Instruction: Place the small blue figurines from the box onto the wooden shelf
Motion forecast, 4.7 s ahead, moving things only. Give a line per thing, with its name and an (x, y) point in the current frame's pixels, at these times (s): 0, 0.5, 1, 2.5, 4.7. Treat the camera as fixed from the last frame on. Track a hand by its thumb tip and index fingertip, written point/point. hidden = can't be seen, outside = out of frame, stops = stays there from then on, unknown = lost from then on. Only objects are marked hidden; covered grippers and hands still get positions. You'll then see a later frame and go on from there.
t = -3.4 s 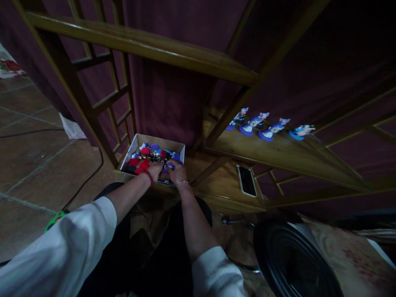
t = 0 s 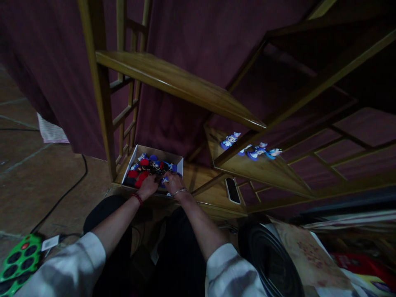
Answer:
small blue and white figurine: (165, 180) (172, 183) (193, 192) (298, 208) (273, 160)
left hand: (158, 181)/(162, 178) (169, 187)/(172, 180) (194, 196)/(194, 191) (302, 218)/(301, 211) (285, 194)/(282, 174)
right hand: (166, 181)/(164, 177) (171, 185)/(169, 178) (192, 194)/(191, 188) (279, 212)/(278, 201) (269, 165)/(271, 159)

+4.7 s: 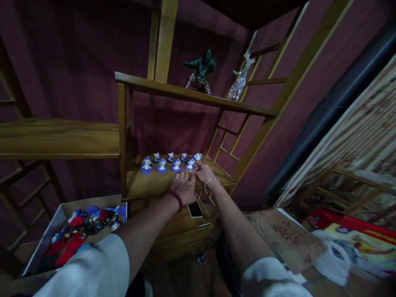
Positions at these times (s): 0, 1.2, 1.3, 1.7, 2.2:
left hand: (198, 194)/(193, 176) (190, 197)/(195, 188) (189, 199)/(194, 189) (180, 221)/(188, 203) (148, 239)/(159, 222)
right hand: (190, 170)/(191, 164) (199, 180)/(196, 174) (198, 182)/(195, 176) (187, 203)/(183, 189) (155, 225)/(147, 211)

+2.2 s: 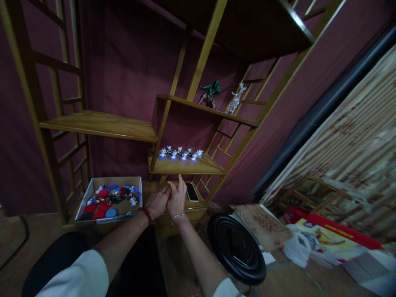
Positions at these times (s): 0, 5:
left hand: (168, 200)/(175, 191) (113, 207)/(114, 207)
right hand: (172, 192)/(167, 182) (132, 188)/(131, 185)

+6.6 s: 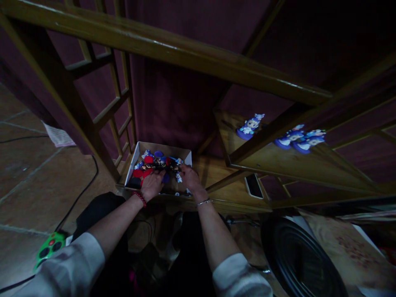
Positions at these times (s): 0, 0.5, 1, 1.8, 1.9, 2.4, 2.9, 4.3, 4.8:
left hand: (162, 183)/(165, 172) (164, 185)/(167, 180) (164, 185)/(169, 178) (168, 183)/(169, 178) (167, 176)/(167, 173) (153, 157)/(152, 151) (151, 155)/(151, 152) (169, 164)/(170, 161) (167, 167)/(172, 165)
right hand: (180, 173)/(177, 168) (177, 176)/(175, 169) (174, 173)/(172, 167) (178, 172)/(176, 165) (179, 173)/(176, 166) (180, 172)/(177, 165) (179, 169)/(178, 165) (168, 168)/(167, 162) (172, 171)/(170, 165)

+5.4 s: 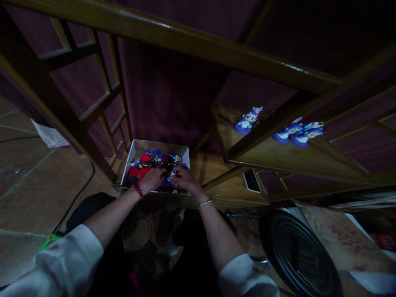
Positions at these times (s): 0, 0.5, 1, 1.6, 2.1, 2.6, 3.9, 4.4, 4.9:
round purple figurine base: (166, 182) (170, 181) (170, 176) (169, 175) (169, 174) (169, 173) (173, 178) (172, 180) hidden
left hand: (163, 176)/(168, 174) (163, 182)/(168, 179) (167, 182)/(170, 173) (170, 181)/(172, 170) stops

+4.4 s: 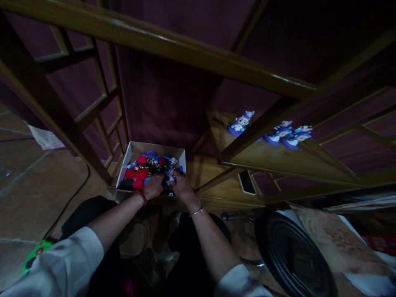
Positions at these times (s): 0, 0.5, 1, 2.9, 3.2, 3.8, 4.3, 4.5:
small blue and white figurine: (171, 178) (169, 181) (169, 180) (169, 181) (169, 181) (169, 180) (175, 197) (172, 205)
round purple figurine base: (168, 182) hidden hidden hidden hidden (166, 184) (169, 205) (168, 213)

